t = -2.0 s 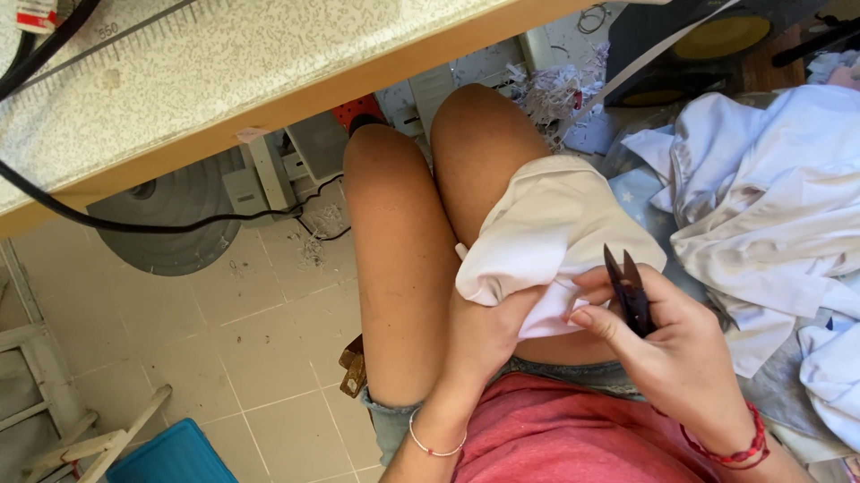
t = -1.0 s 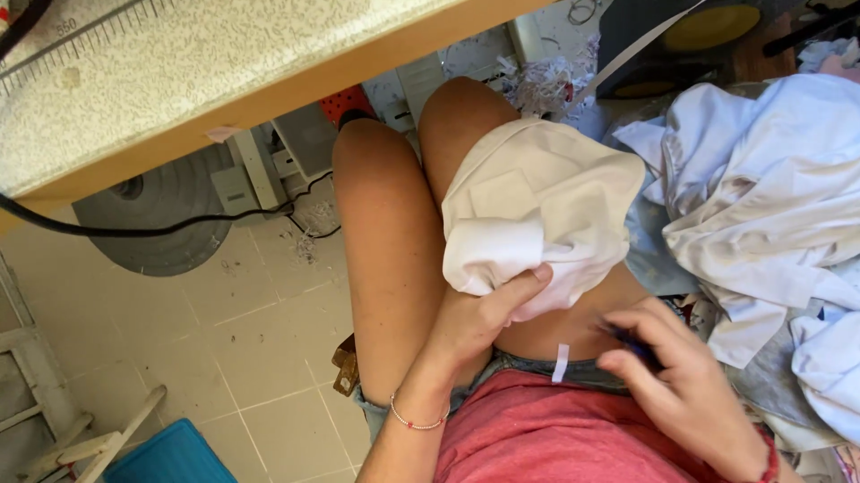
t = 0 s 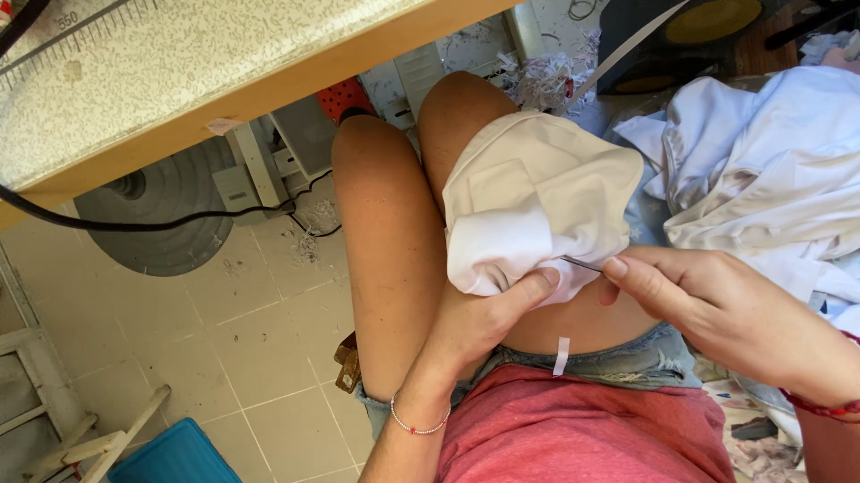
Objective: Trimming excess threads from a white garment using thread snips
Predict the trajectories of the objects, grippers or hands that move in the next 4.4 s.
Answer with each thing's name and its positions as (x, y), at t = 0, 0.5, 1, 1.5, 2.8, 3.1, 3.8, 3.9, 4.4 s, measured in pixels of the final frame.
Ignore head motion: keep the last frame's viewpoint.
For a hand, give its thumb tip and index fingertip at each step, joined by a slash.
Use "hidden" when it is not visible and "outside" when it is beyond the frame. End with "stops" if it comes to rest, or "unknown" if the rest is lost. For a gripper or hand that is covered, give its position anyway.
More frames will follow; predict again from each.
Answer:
white garment: (537, 204) (539, 203) (537, 202) (535, 199) (500, 204) stops
dark blue thread snips: (589, 266) (579, 266) (583, 269) (612, 243) hidden hidden hidden hidden hidden
small white ribbon strip: (562, 356) (562, 356) (562, 356) (562, 356) (562, 356) (562, 356) (551, 346) (550, 345) (550, 335)
left hand: (554, 268)/(561, 247) (557, 271)/(556, 260) (555, 270)/(563, 253) (552, 270)/(556, 234) (479, 233)/(458, 198) (487, 243)/(471, 205) (488, 252)/(483, 223) stops
right hand: (609, 265)/(616, 313) (600, 275)/(608, 310) (606, 273)/(605, 308) (570, 262)/(563, 239) outside outside/(612, 11) (560, 359)/(554, 349) (561, 353)/(558, 347) (552, 349)/(552, 347)

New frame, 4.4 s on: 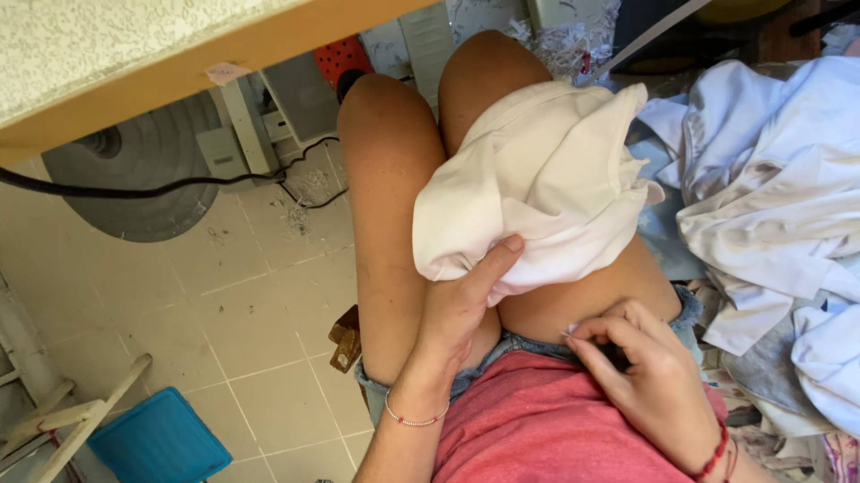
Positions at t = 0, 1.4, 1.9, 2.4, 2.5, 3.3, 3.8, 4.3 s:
white garment: (537, 188) (541, 197) (541, 198) (554, 230) (557, 225) (559, 209) (564, 221) (581, 224)
small white ribbon strip: (571, 329) (565, 316) (546, 285) (578, 315) (576, 312) (559, 289) (575, 317) (618, 340)
left hand: (519, 242)/(509, 206) (523, 245)/(505, 203) (543, 289)/(540, 268) (468, 297)/(514, 290) (534, 297)/(534, 270) (536, 284)/(514, 291) (568, 308)/(556, 305) (605, 313)/(597, 307)
right hand: (574, 344)/(574, 342) (572, 334)/(579, 314) (557, 305)/(561, 273) (590, 332)/(574, 291) (589, 340)/(570, 294) (566, 304)/(559, 270) (592, 334)/(583, 310) (634, 354)/(623, 341)

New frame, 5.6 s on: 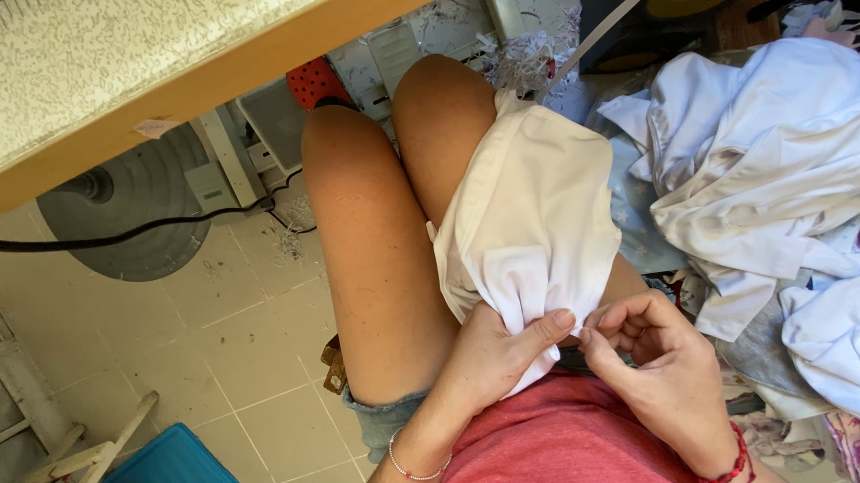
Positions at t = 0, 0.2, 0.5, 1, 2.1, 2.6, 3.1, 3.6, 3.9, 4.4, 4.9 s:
white garment: (531, 225) (528, 226) (530, 226) (552, 236) (569, 257) (561, 249) (527, 218) (527, 215) (528, 224) (543, 235) (545, 235)
small white ribbon strip: (582, 330) (582, 326) (581, 324) hidden hidden hidden (527, 302) (545, 304) (540, 319) (599, 341) (599, 331)
left hand: (570, 316)/(564, 318) (570, 318)/(565, 317) (569, 314)/(568, 306) (609, 353)/(606, 306) (567, 348)/(543, 298) (635, 441)/(562, 307) (509, 302)/(508, 284) (515, 296)/(517, 290) (527, 311)/(511, 318) (579, 319)/(577, 303) (584, 319)/(580, 320)
right hand: (588, 336)/(605, 329) (589, 333)/(608, 327) (590, 332)/(594, 325) (575, 384)/(581, 363) (580, 329)/(582, 309) (583, 338)/(584, 308) (540, 302)/(529, 274) (555, 319)/(545, 301) (545, 334)/(544, 310) (609, 360)/(607, 346) (607, 345)/(616, 333)

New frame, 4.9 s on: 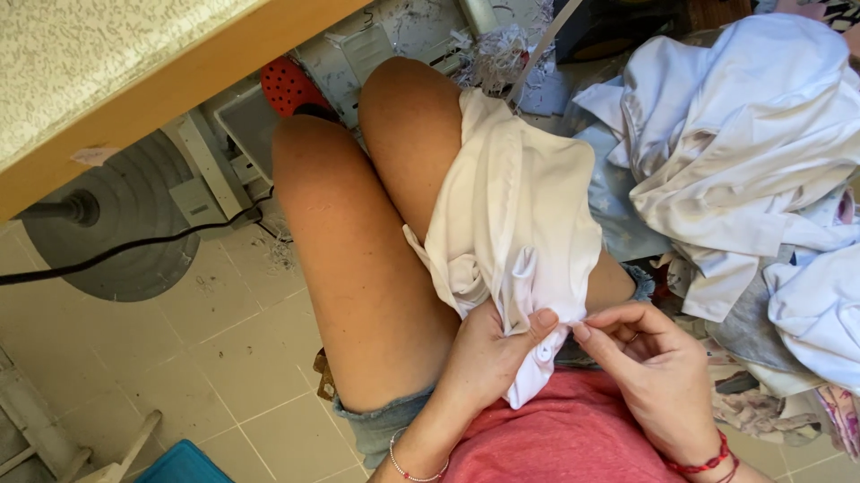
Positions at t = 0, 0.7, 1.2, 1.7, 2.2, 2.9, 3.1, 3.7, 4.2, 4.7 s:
left hand: (554, 313)/(553, 313) (553, 313)/(552, 318) (553, 312)/(551, 319) (559, 312)/(558, 305) (561, 316)/(558, 317) (562, 317)/(553, 317) (554, 316)/(545, 317) (548, 313)/(553, 310) (550, 313)/(552, 314) (561, 332)/(568, 281)
right hand: (581, 337)/(589, 324) (579, 339)/(587, 326) (584, 335)/(593, 328) (581, 331)/(593, 333) (576, 327)/(585, 329) (579, 322)/(613, 320) (575, 324)/(602, 321) (573, 324)/(621, 326) stops

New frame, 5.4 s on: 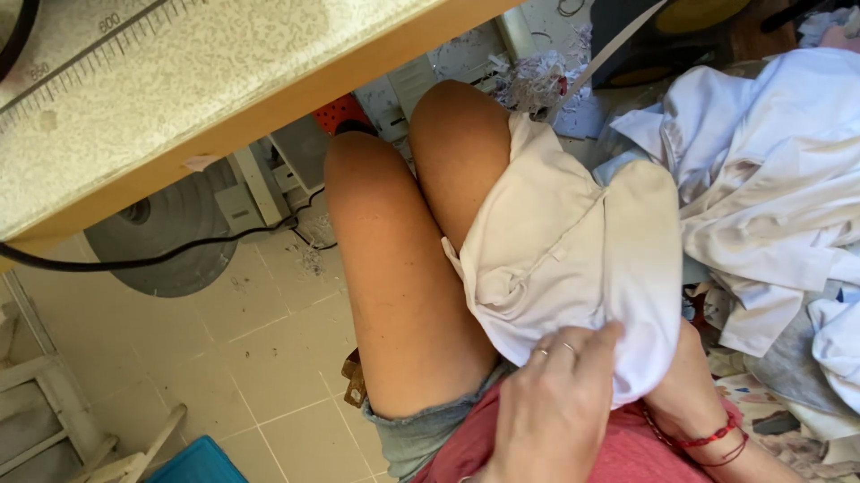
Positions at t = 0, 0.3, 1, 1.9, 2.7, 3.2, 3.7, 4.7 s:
white garment: (571, 262) (581, 272) (584, 281) (486, 319) (456, 262) (482, 275) (511, 280) (483, 306)
left hand: (604, 362)/(608, 321) (624, 404)/(647, 396) (594, 363)/(578, 354) (500, 368)/(494, 365) (528, 292)/(548, 274) (556, 223)/(576, 223) (534, 214)/(534, 228) (544, 301)/(536, 300)
right hand: (649, 378)/(660, 363) (629, 406)/(639, 387) outside/(624, 454) (622, 281)/(638, 182) (585, 307)/(587, 275) (610, 288)/(613, 266) (633, 281)/(632, 269) (539, 133)/(561, 55)

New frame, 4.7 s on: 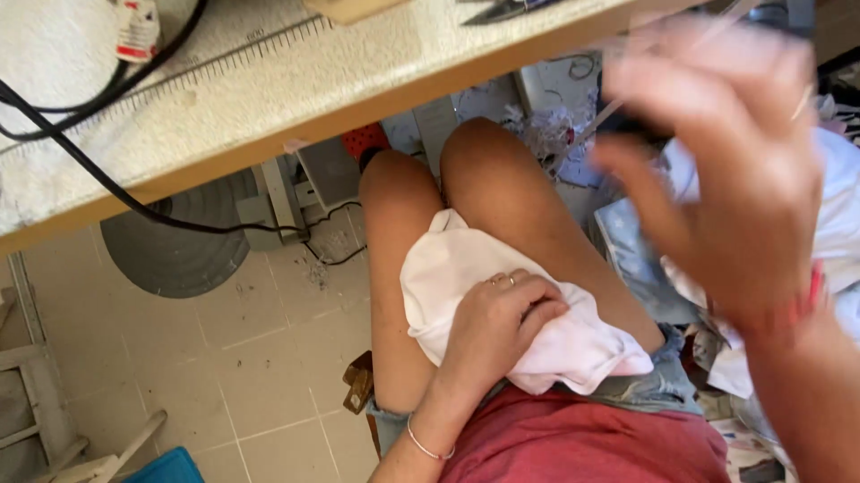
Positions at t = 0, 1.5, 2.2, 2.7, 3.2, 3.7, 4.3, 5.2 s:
white garment: (508, 306) (507, 294) (504, 296) (505, 292) stops
dark blue thread snips: (508, 9) (601, 314) (598, 313) (618, 323) (629, 321) (636, 312) (624, 312) (618, 311)
left hand: (563, 304)/(555, 303) (572, 276)/(566, 284) (571, 276)/(567, 284) (561, 267)/(558, 274) (567, 265)/(566, 280) (581, 264)/(584, 259) (578, 265)/(581, 263) (576, 260)/(580, 256)
right hand: (585, 146)/(609, 91) (592, 319)/(599, 337) (586, 321)/(598, 329) (604, 335)/(640, 346) (615, 329)/(643, 344) (620, 328)/(634, 330) (612, 328)/(629, 328) (607, 324)/(627, 330)

